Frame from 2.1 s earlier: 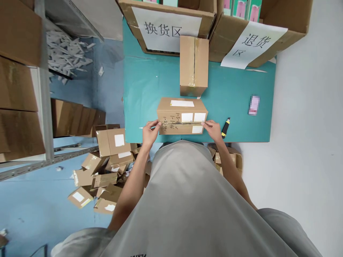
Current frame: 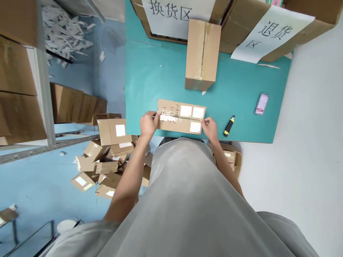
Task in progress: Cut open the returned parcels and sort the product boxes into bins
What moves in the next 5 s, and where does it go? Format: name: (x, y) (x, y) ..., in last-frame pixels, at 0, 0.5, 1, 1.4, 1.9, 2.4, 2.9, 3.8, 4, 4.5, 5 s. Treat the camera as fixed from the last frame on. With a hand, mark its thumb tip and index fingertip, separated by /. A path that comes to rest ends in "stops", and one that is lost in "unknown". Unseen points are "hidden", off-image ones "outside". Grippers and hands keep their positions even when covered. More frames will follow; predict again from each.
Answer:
cardboard parcel with handwriting and white labels: (181, 118) (169, 116) (156, 114) (179, 115) (188, 109) (188, 112) (191, 104) (187, 113) (188, 110) stops
larger taped cardboard parcel: (203, 55) (203, 55) (203, 55) (203, 55) (203, 55) (203, 55) (203, 55) (203, 55) (203, 55) (204, 63) (220, 62)

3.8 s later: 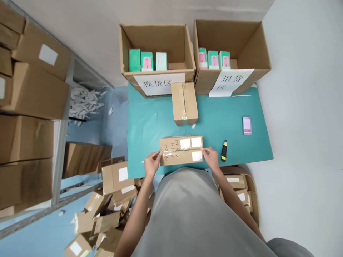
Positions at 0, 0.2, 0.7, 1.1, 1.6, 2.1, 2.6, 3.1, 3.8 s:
larger taped cardboard parcel: (184, 104) (184, 104) (188, 107) (201, 104) (200, 99) stops
black and yellow utility knife: (224, 151) (224, 151) (224, 151) (224, 151) (226, 147) (215, 139) (174, 149) (170, 149) (192, 145)
left hand: (162, 152)/(162, 152) (164, 143)/(161, 139) (179, 122)/(179, 119) (192, 119)/(193, 115) (170, 141)/(155, 132) (171, 154)/(165, 140) (168, 154)/(167, 140) stops
right hand: (203, 148)/(201, 152) (201, 138)/(200, 139) (198, 118)/(196, 122) (212, 111)/(209, 115) (221, 147)/(226, 146) (214, 138)/(213, 137) (173, 149)/(176, 145) (171, 149)/(174, 146) (191, 144)/(191, 146)

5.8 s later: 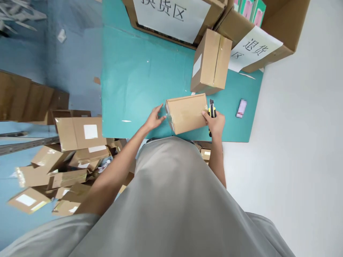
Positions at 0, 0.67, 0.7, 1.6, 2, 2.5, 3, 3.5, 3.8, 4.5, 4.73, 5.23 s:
black and yellow utility knife: (212, 114) (186, 124) (184, 124) (174, 121) (176, 129) (176, 124) (172, 119) (174, 125) (173, 126) (178, 134) stops
left hand: (169, 117)/(166, 103) (173, 104)/(175, 98) (173, 104)/(175, 99) (173, 105)/(175, 99) (173, 105)/(175, 98) (174, 104)/(174, 98) (173, 104)/(174, 98) (173, 105)/(174, 100) (173, 105)/(173, 101) stops
right hand: (202, 111)/(207, 117) (183, 126)/(186, 117) (181, 127)/(183, 117) (174, 126)/(177, 115) (178, 135)/(180, 125) (176, 128)/(177, 118) (177, 126)/(177, 116) (179, 132)/(178, 126) (179, 134)/(177, 127) (185, 143)/(181, 130) (184, 142)/(182, 129) (180, 140)/(180, 129)

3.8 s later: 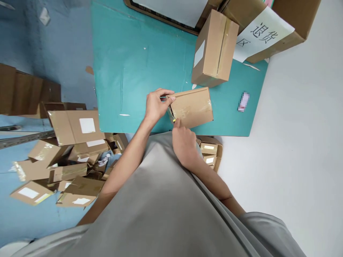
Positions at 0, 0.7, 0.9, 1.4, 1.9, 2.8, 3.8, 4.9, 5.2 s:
cardboard parcel with handwriting and white labels: (191, 109) (191, 109) (192, 109) (191, 109) (190, 110) (188, 110) (187, 110) (177, 111) (160, 113)
black and yellow utility knife: (174, 121) (179, 129) (182, 129) (181, 130) (179, 128) (217, 117) (208, 122) (215, 121) (194, 116)
left hand: (174, 98)/(174, 94) (176, 97)/(173, 95) (177, 97)/(174, 95) (177, 97)/(174, 95) (175, 99)/(174, 96) (174, 95)/(173, 93) (206, 116)/(205, 113) (173, 108)/(161, 87) (135, 105)/(122, 99)
right hand: (180, 129)/(178, 121) (187, 138)/(182, 125) (185, 137)/(183, 124) (182, 135)/(181, 123) (180, 134)/(181, 122) (215, 119)/(216, 112) (207, 125)/(211, 114) (214, 119)/(209, 120) (191, 109)/(189, 112)

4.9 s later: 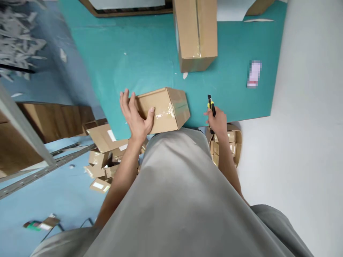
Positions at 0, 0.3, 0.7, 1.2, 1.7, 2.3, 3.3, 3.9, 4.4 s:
cardboard parcel with handwriting and white labels: (162, 110) (152, 114) (178, 105) (179, 105) (176, 105) (180, 103) (183, 104) (172, 107) (182, 106)
black and yellow utility knife: (212, 109) (190, 108) (210, 103) (200, 98) (168, 109) (164, 108) (221, 104) (209, 108) (211, 102)
left hand: (155, 109)/(137, 91) (122, 114)/(114, 111) (145, 105)/(150, 102) (156, 112)/(153, 99) (159, 115)/(157, 102) (159, 115)/(157, 102) (161, 112)/(155, 103) (145, 111)/(141, 104) (163, 107)/(162, 101)
right hand: (209, 108)/(206, 109) (185, 101)/(184, 106) (206, 100)/(205, 105) (197, 100)/(197, 94) (168, 111)/(166, 104) (167, 107)/(166, 107) (219, 97)/(217, 102) (200, 104)/(202, 106) (199, 101)/(205, 106)

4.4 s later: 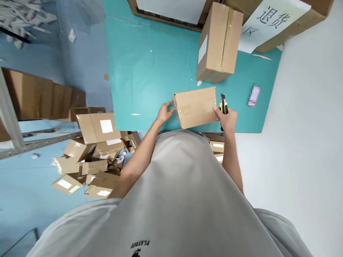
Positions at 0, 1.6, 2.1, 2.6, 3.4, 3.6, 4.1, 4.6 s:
black and yellow utility knife: (223, 109) (182, 128) (201, 122) (217, 117) (214, 112) (214, 110) (214, 122) (214, 123)
left hand: (176, 106)/(175, 100) (180, 98)/(181, 92) (182, 106)/(171, 89) (205, 109)/(198, 89) (212, 113)/(211, 105) (216, 112)/(213, 103) (215, 114)/(212, 106) (214, 114)/(212, 105)
right hand: (215, 105)/(217, 111) (183, 134)/(184, 130) unknown

